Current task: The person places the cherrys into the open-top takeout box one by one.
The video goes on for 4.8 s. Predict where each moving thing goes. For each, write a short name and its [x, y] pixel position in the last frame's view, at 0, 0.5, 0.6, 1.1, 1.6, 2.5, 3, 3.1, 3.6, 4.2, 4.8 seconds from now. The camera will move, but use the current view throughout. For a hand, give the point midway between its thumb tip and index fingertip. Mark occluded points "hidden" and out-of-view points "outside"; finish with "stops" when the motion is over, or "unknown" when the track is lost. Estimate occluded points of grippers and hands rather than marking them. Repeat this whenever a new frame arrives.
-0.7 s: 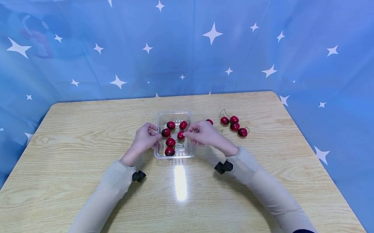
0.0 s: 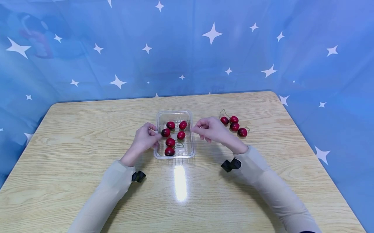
right hand: [198, 132] [204, 129] [206, 128] [215, 124] [221, 123] [223, 128] [224, 130] stops

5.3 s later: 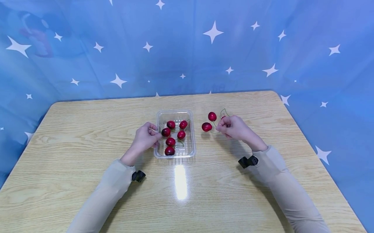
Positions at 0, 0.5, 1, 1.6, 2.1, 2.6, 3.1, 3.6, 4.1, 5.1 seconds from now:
pair of red cherries: [210, 122] [208, 120] [203, 123] [193, 128] [185, 134] [181, 140] [185, 145] stops
right hand: [223, 130] [221, 128] [216, 130] [207, 136] [200, 141] [196, 144] [196, 143] [200, 135] [210, 129] [230, 124]

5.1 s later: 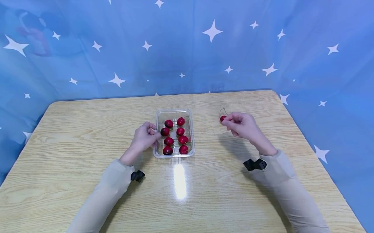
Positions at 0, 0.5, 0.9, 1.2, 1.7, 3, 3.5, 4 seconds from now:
right hand: [229, 123] [238, 120] [245, 119] [247, 119] [251, 119] [253, 128] [253, 128] [251, 125]

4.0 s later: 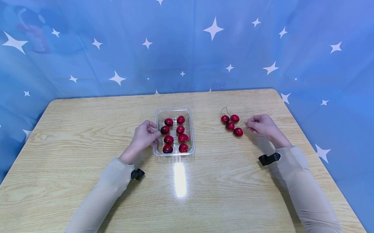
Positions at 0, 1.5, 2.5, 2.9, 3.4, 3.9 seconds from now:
pair of red cherries: [234, 129] [223, 125] [210, 120] [199, 119] [180, 122] [174, 123]
right hand: [252, 124] [241, 119] [227, 116] [215, 116] [195, 119] [188, 121]

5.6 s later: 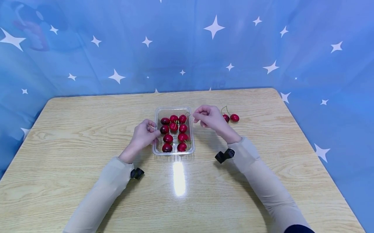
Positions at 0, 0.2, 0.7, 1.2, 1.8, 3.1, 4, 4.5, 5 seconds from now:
pair of red cherries: [230, 118] [230, 118] [230, 118] [230, 118] [230, 118] [230, 118] [229, 120] [228, 119] [223, 117]
right hand: [199, 115] [200, 114] [207, 113] [213, 111] [221, 111] [231, 104] [231, 108] stops

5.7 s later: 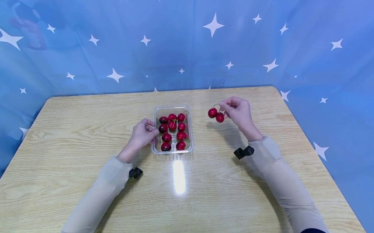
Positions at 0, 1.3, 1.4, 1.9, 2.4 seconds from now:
pair of red cherries: [216, 115] [199, 118] [196, 118] [184, 126] [177, 131]
right hand: [225, 104] [207, 107] [205, 108] [191, 115] [184, 122]

